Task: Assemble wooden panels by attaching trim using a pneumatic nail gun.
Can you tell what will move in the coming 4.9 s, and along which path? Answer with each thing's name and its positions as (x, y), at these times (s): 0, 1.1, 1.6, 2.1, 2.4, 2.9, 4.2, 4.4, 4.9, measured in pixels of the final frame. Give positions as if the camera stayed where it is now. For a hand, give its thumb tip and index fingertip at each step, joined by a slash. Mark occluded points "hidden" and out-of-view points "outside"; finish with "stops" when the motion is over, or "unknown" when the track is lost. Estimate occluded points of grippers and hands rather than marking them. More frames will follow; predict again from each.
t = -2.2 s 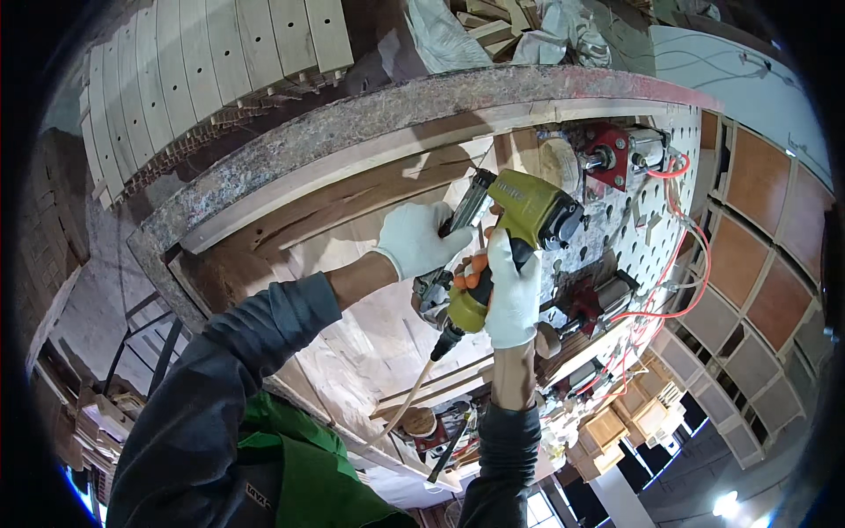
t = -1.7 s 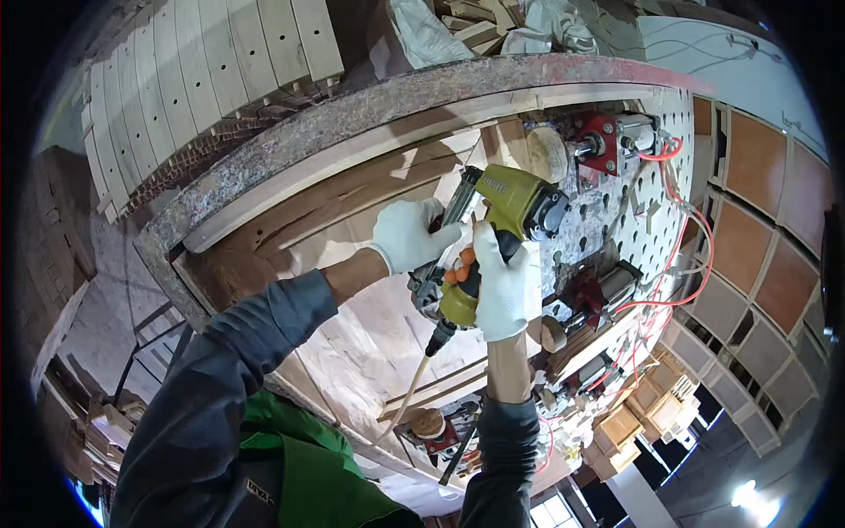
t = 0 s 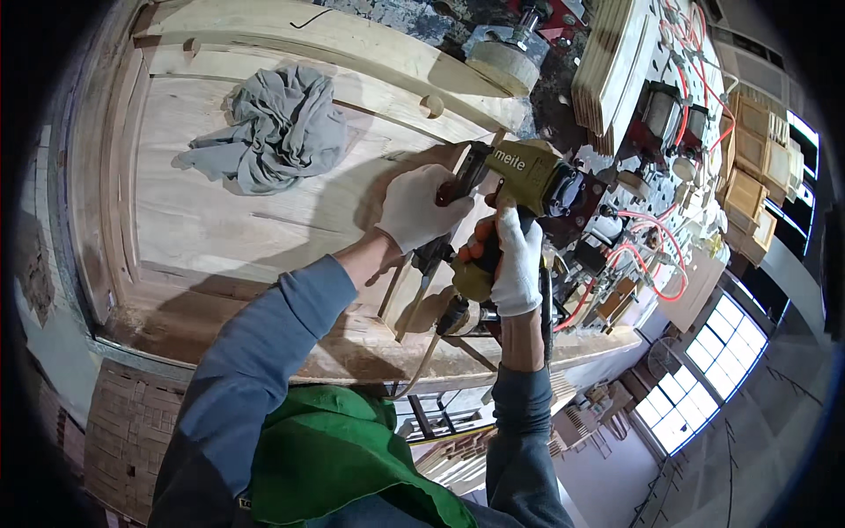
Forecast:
olive-green pneumatic nail gun: (508, 201) (528, 188) (523, 189) (524, 219) (484, 344) (373, 379) (379, 381) (388, 376) (388, 375)
left hand: (466, 199)/(452, 193) (483, 190)/(471, 177) (478, 194)/(467, 181) (445, 185)/(443, 171) (390, 211)/(400, 202) (332, 351)/(350, 331) (343, 351)/(354, 336) (352, 353)/(352, 336) (351, 353)/(353, 337)
right hand: (501, 204)/(491, 211) (524, 185)/(509, 195) (524, 187)/(503, 197) (535, 198)/(505, 202) (500, 349)/(478, 329) (381, 382)/(363, 368) (392, 378)/(374, 364) (404, 374)/(385, 363) (405, 374)/(383, 361)

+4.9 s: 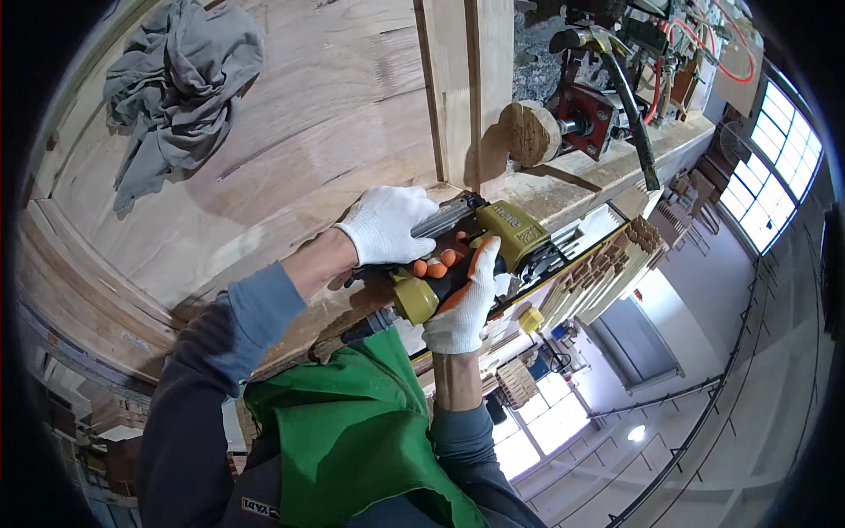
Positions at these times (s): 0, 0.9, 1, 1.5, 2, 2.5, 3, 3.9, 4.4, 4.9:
olive-green pneumatic nail gun: (481, 247) (410, 444) (320, 462) (293, 394) (254, 412) (199, 452) (195, 430) (195, 423) (197, 432) (210, 459)
left hand: (427, 241)/(421, 222) (401, 164)/(392, 151) (359, 167)/(354, 161) (180, 231)/(169, 235) (177, 237)/(168, 236) (207, 299)/(201, 291) (223, 291)/(209, 270) (229, 268)/(215, 249) (220, 282)/(205, 260) (241, 246)/(230, 220)
right hand: (499, 239)/(467, 234) (515, 196)/(532, 197) (444, 236)/(458, 204) (397, 209)/(388, 178) (370, 225)/(373, 196) (233, 326)/(207, 303) (230, 345)/(214, 331) (239, 334)/(216, 315) (242, 327)/(221, 300) (268, 333)/(244, 314)

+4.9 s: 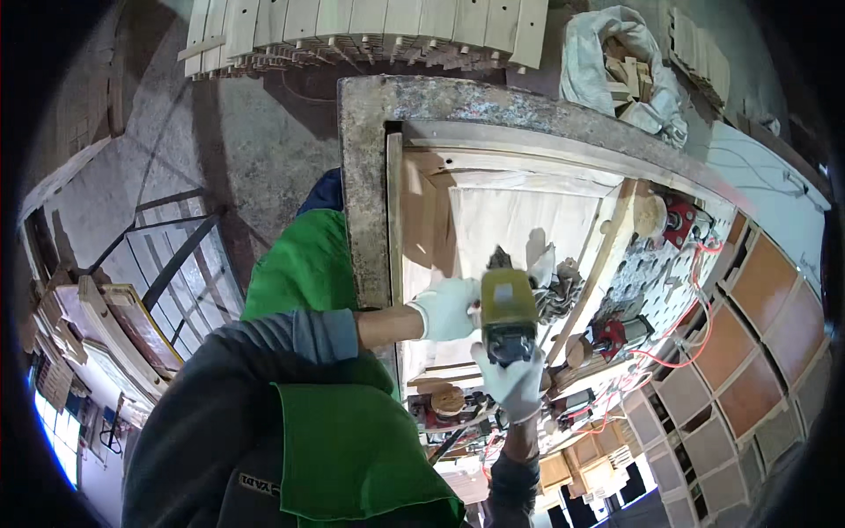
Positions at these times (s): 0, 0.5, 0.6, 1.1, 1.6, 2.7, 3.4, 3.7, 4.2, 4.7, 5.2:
olive-green pneumatic nail gun: (507, 310) (467, 497) (455, 498) (435, 453) (436, 466) stops
grey cloth rag: (557, 286) (557, 286) (557, 286) (557, 286) (557, 286) (557, 286) (557, 286) (557, 286) (532, 301) (520, 340) (506, 341)
framed wooden door panel: (495, 251) (495, 251) (495, 251) (495, 251) (495, 251) (495, 251) (495, 251) (495, 251) (495, 251) (508, 296) (518, 311)
long wooden batten: (601, 264) (601, 264) (601, 264) (601, 264) (601, 264) (589, 279) (656, 305) (671, 311) stops
short wooden batten: (456, 383) (456, 383) (456, 383) (456, 383) (456, 383) (497, 374) (510, 401) (507, 442) stops
left hand: (480, 300)/(485, 287) (424, 308)/(425, 300) (432, 301)/(439, 295) (417, 322)/(412, 310) (409, 329)/(399, 325) (586, 262)/(605, 262) (684, 250)/(696, 257) (637, 281)/(652, 294) (517, 278)/(546, 281) (563, 245)/(579, 245) (565, 267)/(576, 269)
right hand: (477, 345)/(489, 331) (443, 491)/(455, 494) (434, 490)/(439, 494) (430, 442)/(433, 442) (483, 437)/(484, 445) (464, 364)/(479, 374) (467, 413)/(479, 426) (469, 451)/(480, 459) (497, 399)/(526, 416) (508, 340)/(532, 351) (499, 350)/(503, 355)

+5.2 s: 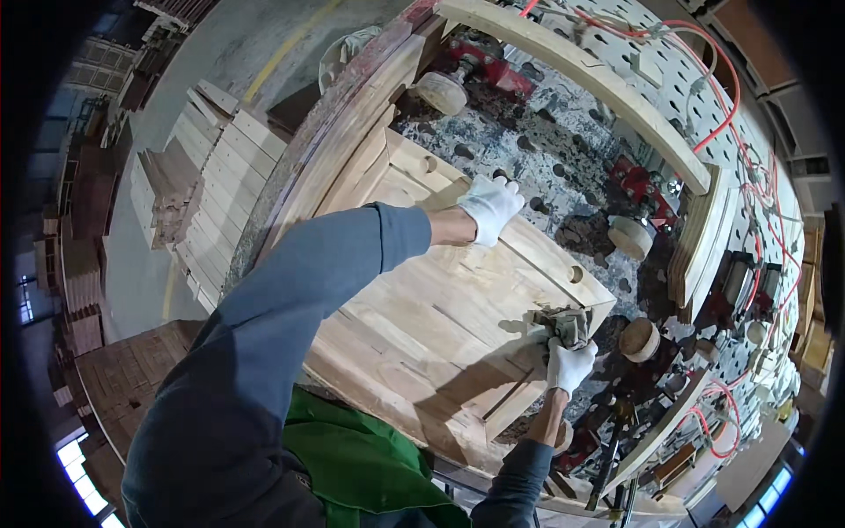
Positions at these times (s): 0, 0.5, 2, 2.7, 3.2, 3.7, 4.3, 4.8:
grey cloth rag: (562, 327) (568, 331) (569, 331) (572, 338) (576, 345) (575, 334) (611, 339) (563, 353)
framed wooden door panel: (442, 310) (441, 303) (438, 304) (446, 302) (453, 304) (438, 302) (466, 298) (455, 286)
left hand: (490, 222)/(505, 208) (396, 189)/(412, 169) (456, 211)/(466, 170) (505, 249)/(515, 214) (526, 262)/(530, 232) (351, 194)/(362, 149) (308, 225)/(327, 181) (381, 133)/(398, 110)
right hand: (560, 342)/(581, 341) (567, 344)/(587, 341) (568, 342)/(573, 335) (570, 350)/(577, 342) (576, 355)/(583, 343) (576, 351)/(585, 340) (605, 354)/(611, 344) (563, 357)/(581, 326)

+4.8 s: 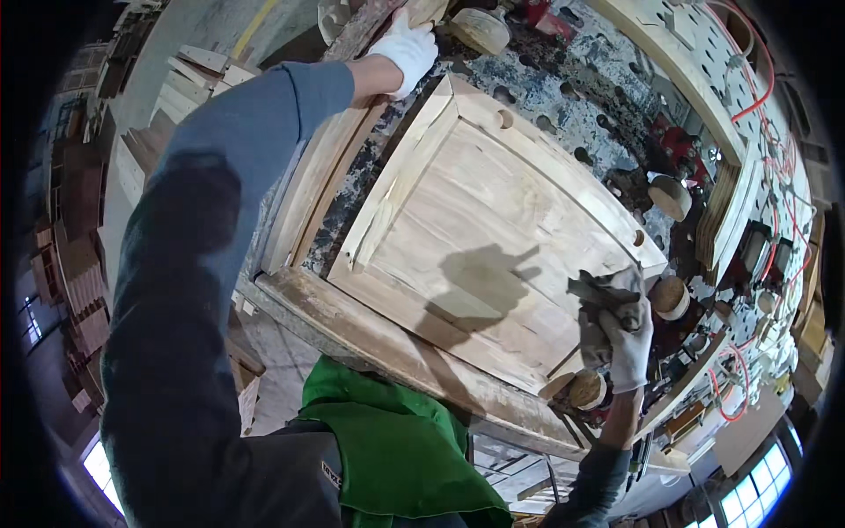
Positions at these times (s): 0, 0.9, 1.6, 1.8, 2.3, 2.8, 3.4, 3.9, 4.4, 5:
grey cloth rag: (607, 310) (451, 74) (459, 269) (401, 277) (356, 270) (363, 262) (438, 303) (526, 400) (509, 393) (551, 405)
framed wooden door panel: (495, 238) (486, 253) (504, 243) (506, 247) (498, 254) (497, 259) (500, 259) (501, 254) (507, 244) (507, 244)
left hand: (407, 72)/(424, 47) (406, 231)/(387, 185) (438, 164)/(453, 138) (400, 194)/(396, 170) (398, 207)/(394, 171) (393, 206)/(389, 172) (392, 196)/(378, 164) (414, 193)/(397, 161) (299, 274)/(296, 266) (294, 265)/(288, 253)
right hand: (607, 315)/(624, 283) (457, 113)/(456, 93) (466, 266)/(457, 246) (409, 287)/(407, 267) (345, 275)/(354, 266) (374, 266)/(381, 263) (442, 310)/(446, 302) (525, 404)/(530, 405) (510, 392)/(522, 383) (550, 410)/(558, 404)

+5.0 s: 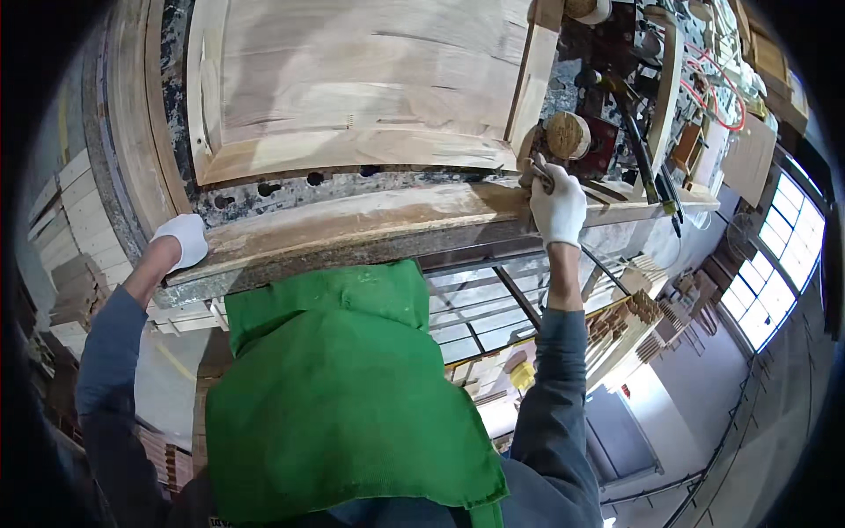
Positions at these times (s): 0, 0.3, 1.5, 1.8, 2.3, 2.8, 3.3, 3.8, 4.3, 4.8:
grey cloth rag: (539, 174) (508, 145) (346, 123) (235, 151) (227, 177) (232, 169) (229, 210) (280, 115) (475, 234) (464, 225)
framed wooden door panel: (370, 53) (370, 53) (358, 27) (383, 34) (354, 43) (355, 34) (366, 39) (372, 32) (379, 58) outside
left hand: (202, 245)/(193, 241) (286, 181)/(297, 148) (364, 138)/(363, 117) (383, 121)/(377, 106) (301, 153)/(313, 135) (328, 217)/(320, 204) (363, 169)/(358, 160) (354, 132)/(359, 117) outside unknown
right hand: (542, 181)/(545, 169) (508, 151)/(510, 139) (351, 119)/(324, 100) (240, 164)/(234, 152) (234, 176)/(235, 168) (236, 173)/(230, 166) (217, 184)/(221, 172) (284, 122)/(281, 102) (491, 233)/(491, 227) (483, 225)/(488, 212)

